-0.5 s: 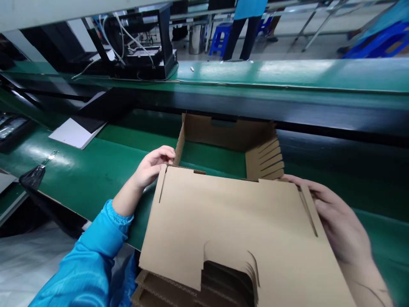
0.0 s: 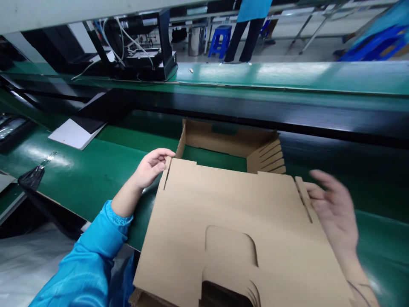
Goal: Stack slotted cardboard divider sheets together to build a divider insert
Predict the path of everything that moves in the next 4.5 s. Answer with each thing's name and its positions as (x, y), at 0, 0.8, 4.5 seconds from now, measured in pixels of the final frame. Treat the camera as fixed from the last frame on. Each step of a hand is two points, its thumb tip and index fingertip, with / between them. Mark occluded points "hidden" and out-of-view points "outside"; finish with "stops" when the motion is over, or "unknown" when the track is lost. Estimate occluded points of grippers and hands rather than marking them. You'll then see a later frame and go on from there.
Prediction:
slotted cardboard divider sheet: (231, 209) (249, 193) (248, 159)
left hand: (165, 167)/(173, 157) (172, 169)/(174, 167) (173, 160)/(170, 162)
right hand: (309, 200)/(304, 177) (309, 199)/(304, 196) (298, 194)/(301, 194)

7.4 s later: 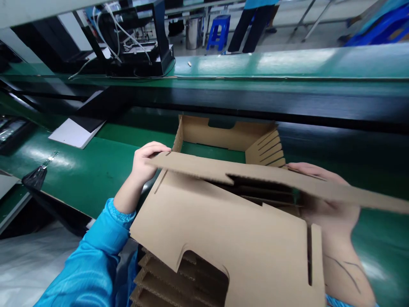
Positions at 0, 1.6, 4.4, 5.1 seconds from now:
slotted cardboard divider sheet: (246, 175) (231, 160) hidden hidden
slotted cardboard divider sheet: (220, 235) (220, 235) (213, 170) (234, 136)
left hand: (170, 152)/(170, 153) (171, 154)/(169, 156) (163, 145)/(167, 140) (171, 147)/(168, 147)
right hand: (296, 182)/(295, 174) (282, 176)/(281, 174) (276, 152)/(276, 147) (286, 154)/(290, 153)

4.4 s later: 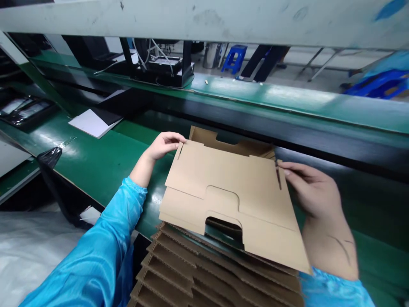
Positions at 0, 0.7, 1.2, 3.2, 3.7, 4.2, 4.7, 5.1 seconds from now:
slotted cardboard divider sheet: (225, 175) (245, 151) (237, 149) (228, 165) hidden hidden hidden hidden
slotted cardboard divider sheet: (224, 207) (224, 207) (224, 207) (224, 207) (231, 177) (240, 173) (245, 138) (235, 146)
left hand: (182, 146)/(184, 143) (187, 149)/(183, 150) (185, 147)/(180, 147) (181, 155)/(181, 154) (185, 144)/(188, 143) (185, 146)/(189, 145) (188, 141)/(185, 141) (184, 145)/(183, 146)
right hand: (278, 171)/(278, 167) (287, 174)/(290, 175) (288, 168)/(284, 170) (274, 180)/(271, 176) (284, 171)/(278, 163) (287, 179)/(282, 178) (284, 164)/(282, 162) (273, 168)/(270, 171)

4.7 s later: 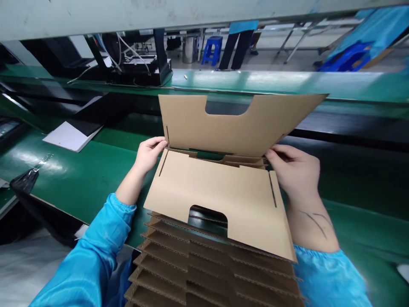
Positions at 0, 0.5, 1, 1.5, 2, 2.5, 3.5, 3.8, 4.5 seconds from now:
slotted cardboard divider sheet: (224, 130) (217, 140) hidden hidden hidden hidden hidden hidden hidden
slotted cardboard divider sheet: (212, 186) (212, 186) (212, 186) (214, 193) (215, 206) (214, 205) (220, 149) (225, 142) (224, 142)
right hand: (266, 151)/(265, 149) (256, 156)/(255, 160) unknown

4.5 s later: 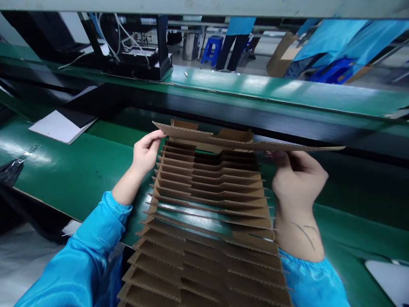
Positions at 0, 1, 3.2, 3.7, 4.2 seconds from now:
slotted cardboard divider sheet: (224, 142) (209, 134) (209, 144) hidden hidden
cardboard divider insert assembly: (206, 209) (206, 209) (203, 221) (201, 225) (198, 228)
right hand: (274, 151)/(271, 149) (260, 153)/(251, 144) unknown

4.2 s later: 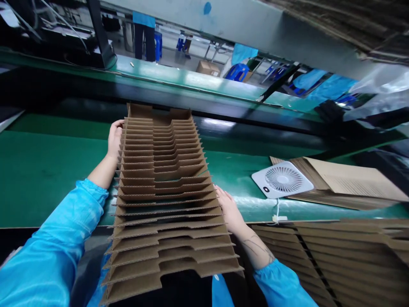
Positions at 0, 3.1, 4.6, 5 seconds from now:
cardboard divider insert assembly: (166, 186) (170, 171) hidden (174, 173)
left hand: (119, 126)/(124, 123) (132, 161)/(129, 161) unknown
right hand: (210, 206)/(207, 191) (202, 163)/(198, 160) unknown

